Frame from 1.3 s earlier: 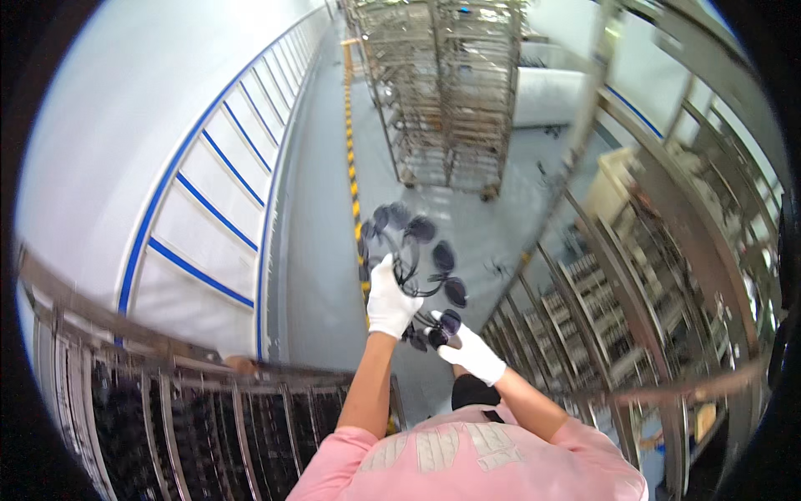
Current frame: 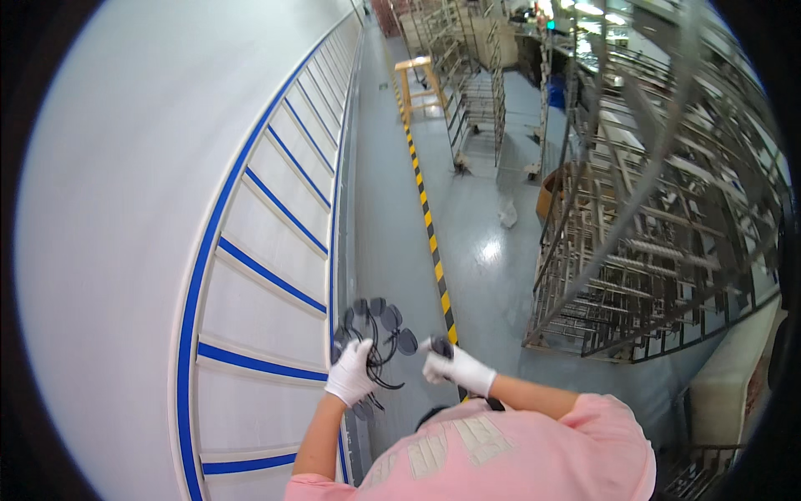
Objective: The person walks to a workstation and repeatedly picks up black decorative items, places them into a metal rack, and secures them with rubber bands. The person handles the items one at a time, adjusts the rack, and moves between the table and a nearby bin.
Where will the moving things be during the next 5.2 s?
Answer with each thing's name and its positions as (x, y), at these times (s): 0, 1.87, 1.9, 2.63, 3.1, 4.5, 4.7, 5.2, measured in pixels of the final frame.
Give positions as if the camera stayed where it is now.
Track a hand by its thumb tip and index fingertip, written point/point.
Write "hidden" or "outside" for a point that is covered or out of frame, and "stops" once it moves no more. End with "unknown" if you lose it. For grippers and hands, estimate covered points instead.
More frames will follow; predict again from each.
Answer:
black plastic sprue wheel with dark lenses: (373, 347) (401, 61) (402, 58) (422, 37) (455, 26) hidden hidden hidden
stack of dark lenses: (441, 348) (409, 61) (414, 58) (421, 38) (464, 25) (529, 16) (535, 21) (552, 25)
left hand: (376, 376)/(371, 340) (390, 67)/(399, 60) (393, 63)/(401, 56) (415, 41)/(421, 38) (450, 27)/(454, 26) (502, 10)/(505, 8) (525, 23)/(533, 24) (552, 28)/(557, 30)
right hand: (423, 357)/(417, 354) (401, 62)/(404, 64) (406, 57)/(410, 61) (424, 38)/(422, 37) (465, 22)/(459, 26) (526, 16)/(529, 16) (531, 19)/(535, 22) (548, 24)/(556, 22)

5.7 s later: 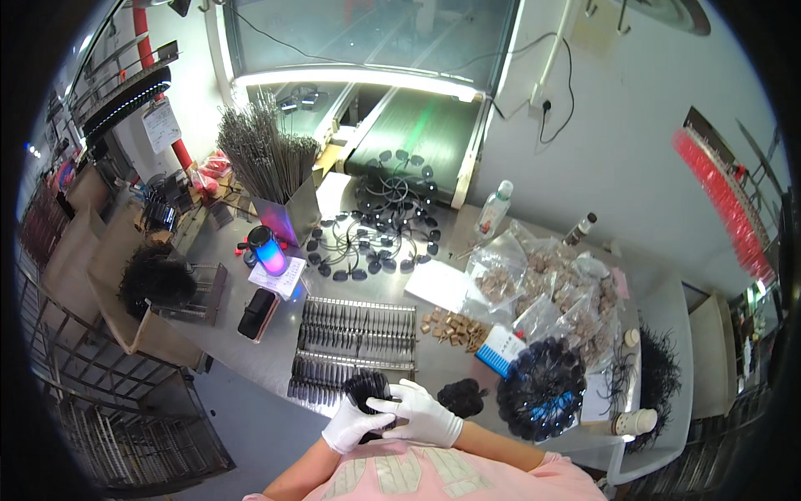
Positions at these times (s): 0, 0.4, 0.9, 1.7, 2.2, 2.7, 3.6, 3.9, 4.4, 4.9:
stack of dark lenses: (368, 392) (370, 391) (302, 385) (304, 396) (305, 398) (320, 395) hidden hidden hidden hidden
left hand: (392, 418)/(392, 390) (385, 419)/(391, 387) (315, 385)/(320, 379) (312, 400)/(318, 385) (317, 409)/(321, 393) (332, 407)/(337, 391) (404, 416)/(415, 387) (399, 419)/(419, 396) (291, 174)/(284, 173) (170, 159)/(178, 150)
right hand: (383, 434)/(368, 404) (380, 428)/(372, 402) (390, 411)/(393, 389) (382, 416)/(383, 395) (417, 422)/(408, 394) (414, 421)/(407, 394) (434, 414)/(446, 388) (447, 405)/(457, 369) (448, 408)/(465, 380) (424, 407)/(422, 386)

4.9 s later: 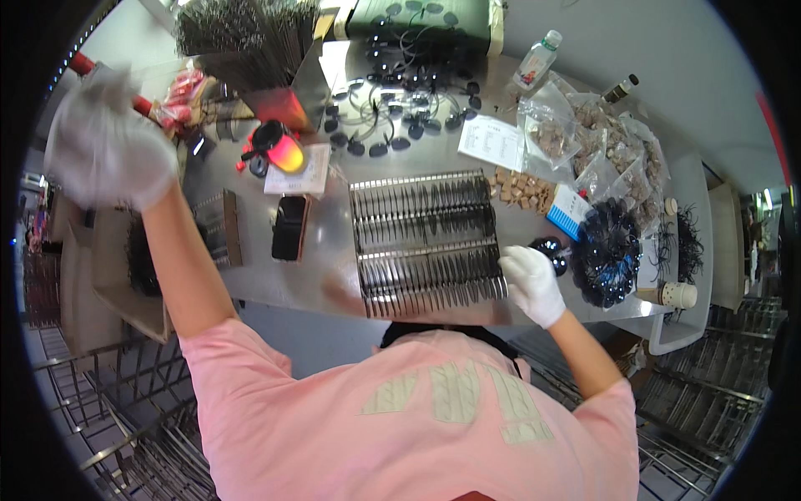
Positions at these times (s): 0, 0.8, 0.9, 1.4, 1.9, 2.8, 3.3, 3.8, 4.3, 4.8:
metal rack filled with lenses: (427, 243) (427, 243) (427, 243) (427, 243) (427, 243) (423, 246) (469, 246) (632, 299) (517, 215) (554, 151)
thin metal rod: hidden (351, 285) (355, 279) (373, 287) (416, 279) hidden hidden hidden hidden hidden
left hand: (112, 93)/(120, 77) (314, 276)/(317, 276) (318, 271)/(321, 271) (336, 273)/(346, 276) (340, 280)/(343, 275) (348, 298)/(347, 299) (365, 310)/(371, 292) (488, 200)/(488, 196) (519, 237)/(525, 225) (540, 289)/(584, 252)
right hand: (512, 287)/(508, 263) (406, 304)/(372, 283) (406, 303)/(373, 284) (419, 296)/(387, 282) (474, 260)/(451, 239) (485, 318)/(479, 317) (463, 287)/(455, 247) (603, 313)/(606, 310) (535, 220)/(519, 222) (560, 121)/(557, 125)

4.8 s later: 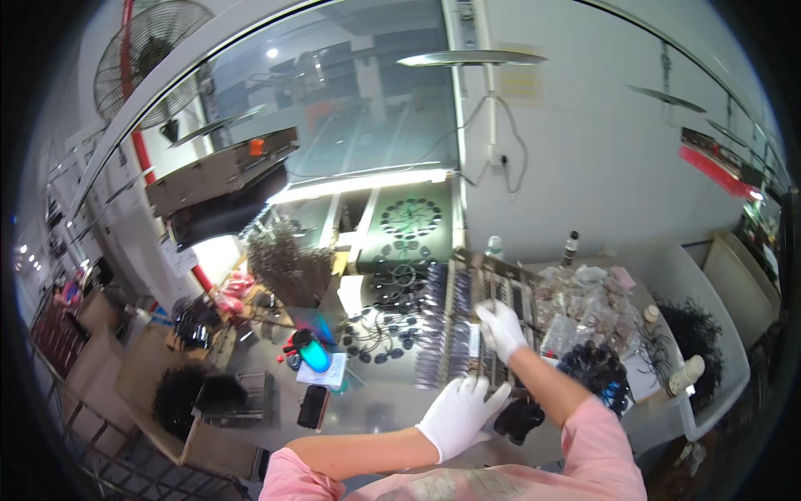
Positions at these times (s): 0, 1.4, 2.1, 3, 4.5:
metal rack filled with lenses: (478, 328) hidden hidden (587, 112) (587, 112)
left hand: (484, 419)/(508, 383) (490, 237)/(498, 218) outside/(419, 500) outside/(430, 460) (267, 345)/(263, 321)
right hand: (477, 307)/(478, 311) outside unknown

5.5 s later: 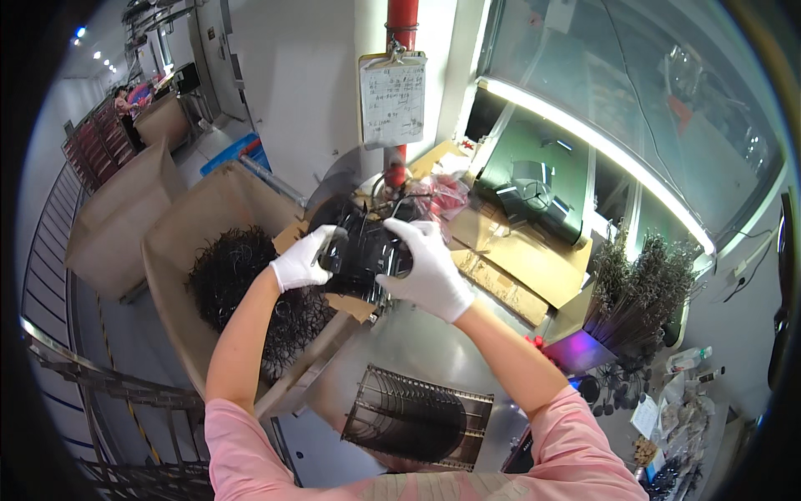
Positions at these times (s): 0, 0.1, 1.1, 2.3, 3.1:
sprue with large dark visor lenses: (533, 194) (533, 194) (512, 198) hidden hidden
left hand: (332, 277)/(346, 235) (328, 275)/(342, 233) (264, 361)/(257, 335) (572, 497)/(586, 486) (573, 494)/(582, 484)
right hand: (394, 280)/(400, 216) (378, 278)/(383, 221) (495, 210)/(520, 193) (637, 399)/(636, 393) (660, 308)/(662, 300)

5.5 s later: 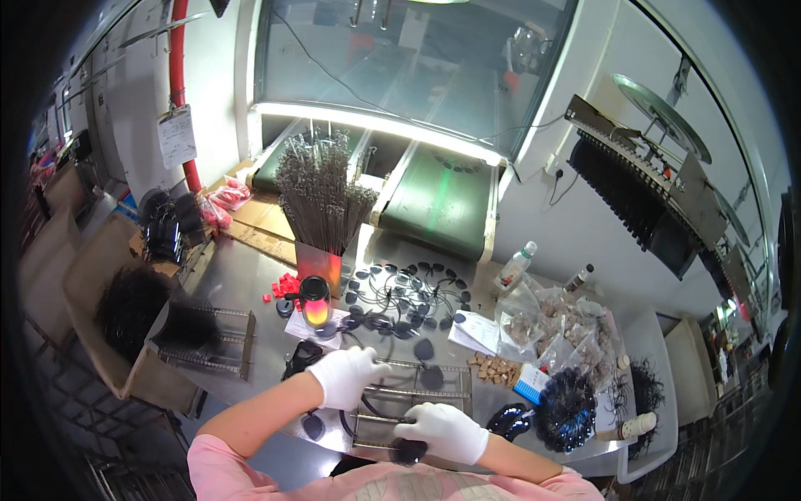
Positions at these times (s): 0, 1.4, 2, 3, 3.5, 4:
black plastic sprue wheel with dark lenses: (369, 382) (416, 378) (400, 384) (286, 439) (90, 277) hidden
stack of dark lenses: (408, 450) (440, 441) (412, 453) (339, 418) (349, 400) (382, 410)
left hand: (358, 384)/(383, 366) (373, 410)/(382, 360) (342, 395)/(375, 383) (296, 461)/(306, 458) (296, 432)/(282, 376) (395, 438)/(400, 412)
right hand: (415, 442)/(410, 426) (428, 447)/(421, 435) (412, 449)/(406, 434) (346, 440)/(327, 434) (334, 414)/(330, 406) (371, 424)/(401, 394)

